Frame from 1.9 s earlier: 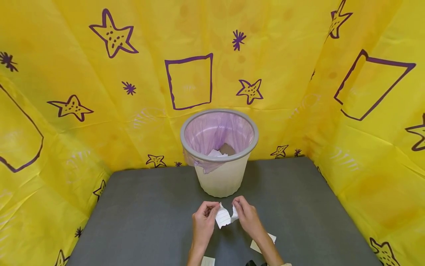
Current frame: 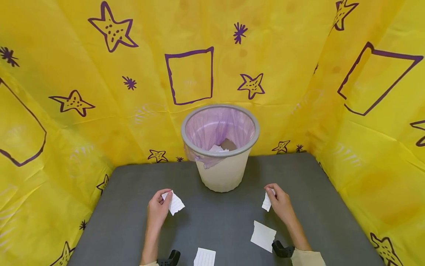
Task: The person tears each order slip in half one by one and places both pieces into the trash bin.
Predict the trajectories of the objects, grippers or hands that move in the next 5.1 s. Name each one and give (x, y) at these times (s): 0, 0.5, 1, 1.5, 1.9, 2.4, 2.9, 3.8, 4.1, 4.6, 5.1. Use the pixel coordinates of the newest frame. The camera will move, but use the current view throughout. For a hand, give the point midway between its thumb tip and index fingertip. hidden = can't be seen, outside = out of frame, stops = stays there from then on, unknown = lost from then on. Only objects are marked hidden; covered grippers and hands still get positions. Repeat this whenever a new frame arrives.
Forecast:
white lined order slip: (175, 203) (170, 199) (166, 187) (166, 164) (171, 154) (180, 138) (201, 132) hidden hidden hidden hidden
narrow torn half of white order slip: (267, 202) (275, 198) (276, 187) (272, 166) (269, 156) (259, 138) (239, 133) hidden hidden hidden hidden
left hand: (168, 194) (162, 190) (157, 177) (159, 152) (164, 141) (175, 125) (197, 118) (198, 113) (185, 119) (169, 134) (175, 159)
right hand: (265, 191) (274, 188) (273, 176) (269, 155) (264, 144) (253, 125) (234, 119) (227, 113) (241, 117) (260, 129) (259, 151)

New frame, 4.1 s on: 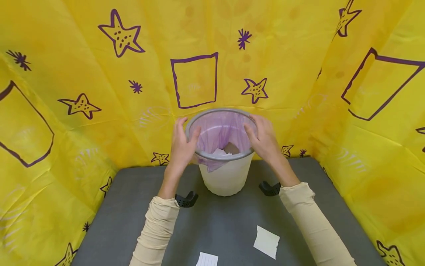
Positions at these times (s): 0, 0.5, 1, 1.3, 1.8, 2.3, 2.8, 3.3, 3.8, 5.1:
left hand: (189, 122) (173, 137) (179, 161) (183, 171) (186, 189) unknown
right hand: (245, 120) (263, 132) (262, 155) (261, 167) (263, 185) (262, 188) (253, 194) (234, 207) (222, 216) (215, 253)

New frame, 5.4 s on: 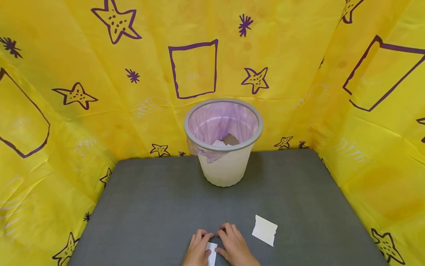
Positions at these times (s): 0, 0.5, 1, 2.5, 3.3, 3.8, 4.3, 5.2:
white lined order slip: (211, 254) (211, 254) (211, 253) (219, 215) (223, 187) (227, 181) (226, 177) (219, 176)
left hand: (209, 247) (208, 252) (208, 250) (213, 211) (220, 183) (222, 172) (221, 168) (214, 168)
right hand: (214, 246) (214, 249) (214, 249) (218, 208) (222, 184) (226, 172) (227, 168) (232, 168)

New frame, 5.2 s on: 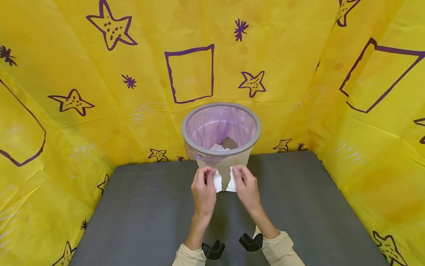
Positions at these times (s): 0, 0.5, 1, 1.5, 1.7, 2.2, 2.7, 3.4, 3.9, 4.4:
white lined order slip: (217, 181) (211, 182) (193, 185) (181, 186) (168, 185) (154, 173) (159, 148) (200, 127) (213, 127) hidden
torn half of white order slip: (232, 181) (239, 182) (255, 181) (266, 180) (276, 177) (287, 162) (282, 142) (245, 130) (235, 128) hidden
left hand: (213, 172) (206, 173) (188, 176) (175, 178) (162, 177) (147, 164) (153, 138) (196, 115) (209, 115) (202, 117)
right hand: (230, 172) (237, 174) (252, 173) (264, 172) (274, 169) (285, 153) (279, 133) (244, 119) (233, 116) (236, 117)

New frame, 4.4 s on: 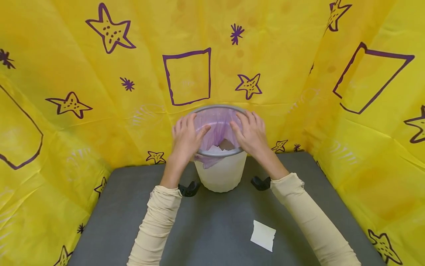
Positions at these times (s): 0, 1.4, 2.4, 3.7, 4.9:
left hand: (199, 119) (168, 183) unknown
right hand: (233, 118) (273, 167) (265, 193) (250, 207) (255, 229)

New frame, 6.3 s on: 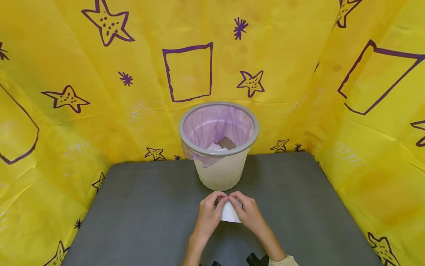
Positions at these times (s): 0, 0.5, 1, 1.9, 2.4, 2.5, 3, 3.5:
plain off-white order slip: (230, 212) (228, 206) (226, 206) (199, 203) (177, 204) (176, 203) (161, 173) (165, 137)
torn half of off-white order slip: hidden hidden hidden (251, 200) (265, 197) (264, 196) (270, 168) (270, 133)
left hand: (226, 201) (222, 196) (218, 194) (191, 193) (169, 196) (169, 195) (153, 162) (159, 123)
right hand: (227, 202) (224, 196) (228, 194) (252, 190) (266, 188) (266, 187) (269, 158) (267, 121)

